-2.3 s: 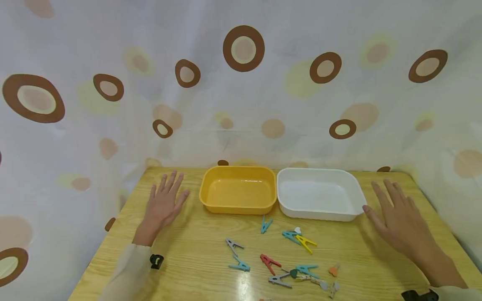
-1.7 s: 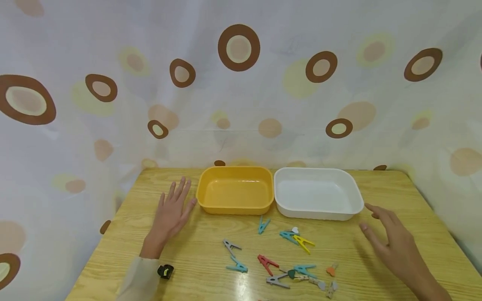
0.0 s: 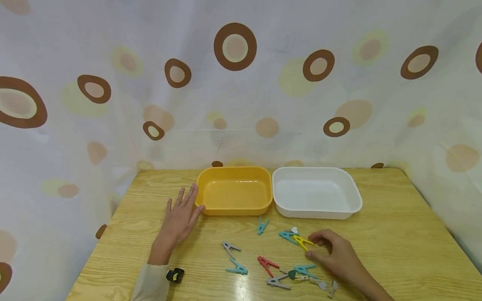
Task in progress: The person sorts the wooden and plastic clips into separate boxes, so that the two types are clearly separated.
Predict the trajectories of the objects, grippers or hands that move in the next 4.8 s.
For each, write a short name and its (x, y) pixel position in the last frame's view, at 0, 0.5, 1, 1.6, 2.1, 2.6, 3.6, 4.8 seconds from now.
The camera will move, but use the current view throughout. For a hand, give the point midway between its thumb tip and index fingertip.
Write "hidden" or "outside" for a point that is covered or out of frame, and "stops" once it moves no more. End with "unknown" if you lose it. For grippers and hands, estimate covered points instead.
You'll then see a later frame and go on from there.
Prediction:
yellow plastic clothespin: (302, 242) (303, 242) (304, 237) (297, 229) (284, 221) (268, 210) (235, 193) (215, 194)
right hand: (309, 242) (310, 242) (312, 238) (305, 231) (293, 222) (279, 212) (246, 192) (225, 192)

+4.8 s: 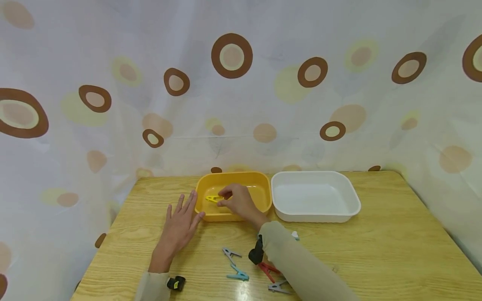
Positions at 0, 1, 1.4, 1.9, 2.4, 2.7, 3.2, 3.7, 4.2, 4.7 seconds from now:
right hand: (224, 197) (227, 195) (238, 194) (259, 203) (277, 217) (286, 225) (302, 243) (310, 262) (312, 269) (309, 263)

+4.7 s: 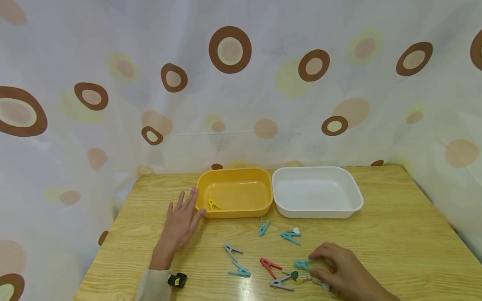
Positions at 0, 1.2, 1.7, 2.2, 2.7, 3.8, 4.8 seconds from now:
turquoise plastic clothespin: (303, 265) (269, 232) (250, 216) (238, 204) (227, 198) (222, 196) (225, 203)
right hand: (310, 260) (281, 228) (262, 214) (249, 203) (240, 196) (233, 194) (241, 197)

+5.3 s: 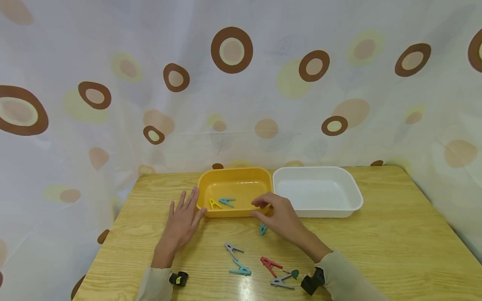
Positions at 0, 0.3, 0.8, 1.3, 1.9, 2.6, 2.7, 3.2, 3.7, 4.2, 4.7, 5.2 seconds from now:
turquoise plastic clothespin: hidden hidden (290, 234) (290, 234) (290, 236) (287, 234) (284, 232) (273, 224) (261, 210) (248, 196) (239, 192) (240, 196)
right hand: (257, 207) (265, 213) (281, 224) (295, 233) (300, 236) (296, 233) (295, 232) (284, 224) (272, 210) (259, 197) (250, 191) (251, 196)

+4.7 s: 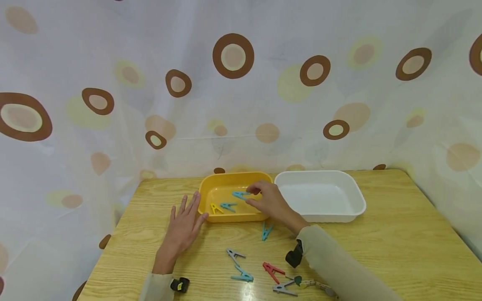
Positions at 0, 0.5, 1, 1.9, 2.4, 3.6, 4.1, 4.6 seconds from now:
turquoise plastic clothespin: (240, 196) (241, 200) (245, 207) stops
right hand: (251, 195) (252, 200) (252, 199) (263, 211) (272, 229) (276, 266) (277, 265) (278, 260)

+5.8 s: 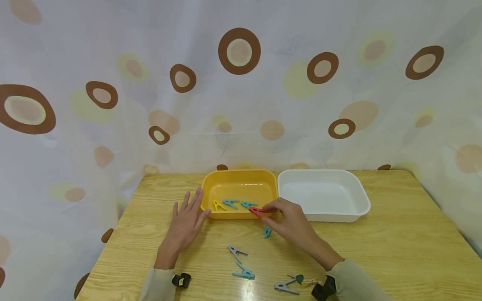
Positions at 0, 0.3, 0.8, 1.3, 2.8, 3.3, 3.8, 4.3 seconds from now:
red plastic clothespin: (258, 212) (248, 203) (234, 194) (224, 189) (217, 195) stops
right hand: (267, 213) (258, 204) (244, 195) (234, 189) (227, 190) (231, 191) (240, 196) (254, 211)

